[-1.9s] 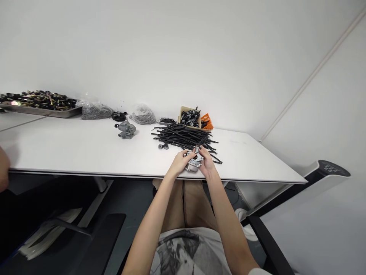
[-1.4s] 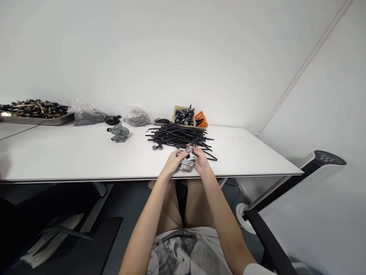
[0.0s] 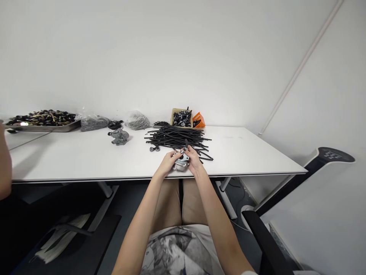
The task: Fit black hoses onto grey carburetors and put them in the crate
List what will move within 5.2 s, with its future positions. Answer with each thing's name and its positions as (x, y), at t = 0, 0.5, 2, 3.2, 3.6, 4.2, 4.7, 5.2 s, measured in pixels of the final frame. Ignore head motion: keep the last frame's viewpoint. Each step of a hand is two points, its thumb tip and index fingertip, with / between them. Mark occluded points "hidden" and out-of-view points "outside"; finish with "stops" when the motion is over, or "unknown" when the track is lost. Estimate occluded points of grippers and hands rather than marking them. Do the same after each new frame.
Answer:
grey carburetor: (182, 162) (181, 162) (183, 162) (175, 153) (175, 150) (160, 152) (159, 152) (162, 153)
black rubber hose: hidden hidden hidden hidden hidden (191, 150) (192, 151) (208, 148)
grey cap with black rubber boot: (185, 149) (185, 149) (187, 151) (174, 142) (174, 139) hidden hidden hidden
left hand: (182, 153)/(183, 156) (182, 153)/(183, 156) (185, 156)/(185, 155) (174, 146)/(174, 147) (170, 145)/(173, 145) (152, 144)/(160, 144) (149, 145)/(158, 144) (155, 144)/(161, 144)
right hand: (184, 148)/(184, 147) (185, 147)/(183, 148) (189, 148)/(187, 146) (177, 153)/(177, 142) (176, 149)/(178, 142) (187, 147)/(186, 143) (190, 147)/(190, 149) (204, 147)/(202, 140)

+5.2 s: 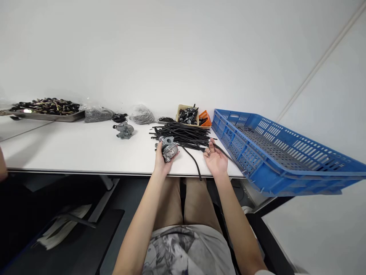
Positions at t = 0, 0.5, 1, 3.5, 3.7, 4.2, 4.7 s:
grey carburetor: (169, 150) (171, 150) (174, 151) (178, 154) (177, 155) (178, 160) (182, 154)
black rubber hose: (216, 147) (206, 153) (215, 147) (185, 132) (183, 135) (175, 169) (176, 158)
left hand: (162, 140)/(167, 141) (166, 141)/(171, 142) (169, 142)/(171, 142) (170, 142)/(175, 145) (169, 142)/(179, 146) (173, 147)/(182, 150) (176, 143)/(179, 144)
right hand: (213, 146)/(210, 139) (206, 151)/(207, 139) (211, 147)/(206, 144) (186, 149)/(188, 150) (185, 151)/(187, 147) (186, 158)/(186, 146) (192, 152)/(191, 146)

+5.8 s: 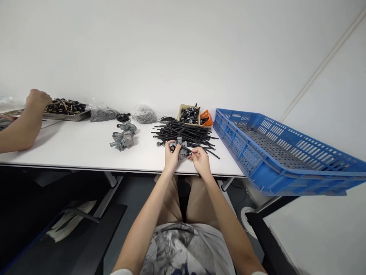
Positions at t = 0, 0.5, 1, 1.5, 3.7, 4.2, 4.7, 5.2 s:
grey carburetor: (180, 150) (181, 151) (182, 149) (182, 151) (231, 112) hidden hidden hidden
black rubber hose: (188, 149) (188, 151) (191, 148) (193, 155) hidden hidden hidden hidden
right hand: (190, 153)/(191, 154) (191, 155)/(190, 156) (187, 153)/(190, 142) (187, 153)/(189, 142) (232, 111)/(233, 109) (221, 121)/(222, 116) unknown

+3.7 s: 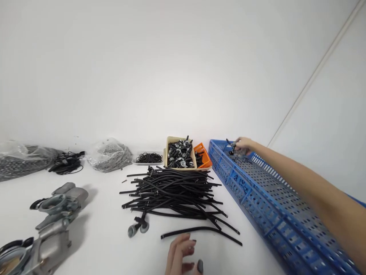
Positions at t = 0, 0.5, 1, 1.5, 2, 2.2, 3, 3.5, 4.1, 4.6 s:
grey carburetor: (31, 254) (31, 254) (31, 254) (31, 254) (31, 254) (31, 254) (40, 248) outside (221, 261) (221, 267)
grey cap with black rubber boot: hidden hidden hidden hidden hidden (189, 161) (221, 240) (226, 243) (242, 247) (236, 244)
right hand: (235, 148)/(235, 145) (222, 158)/(221, 152) unknown

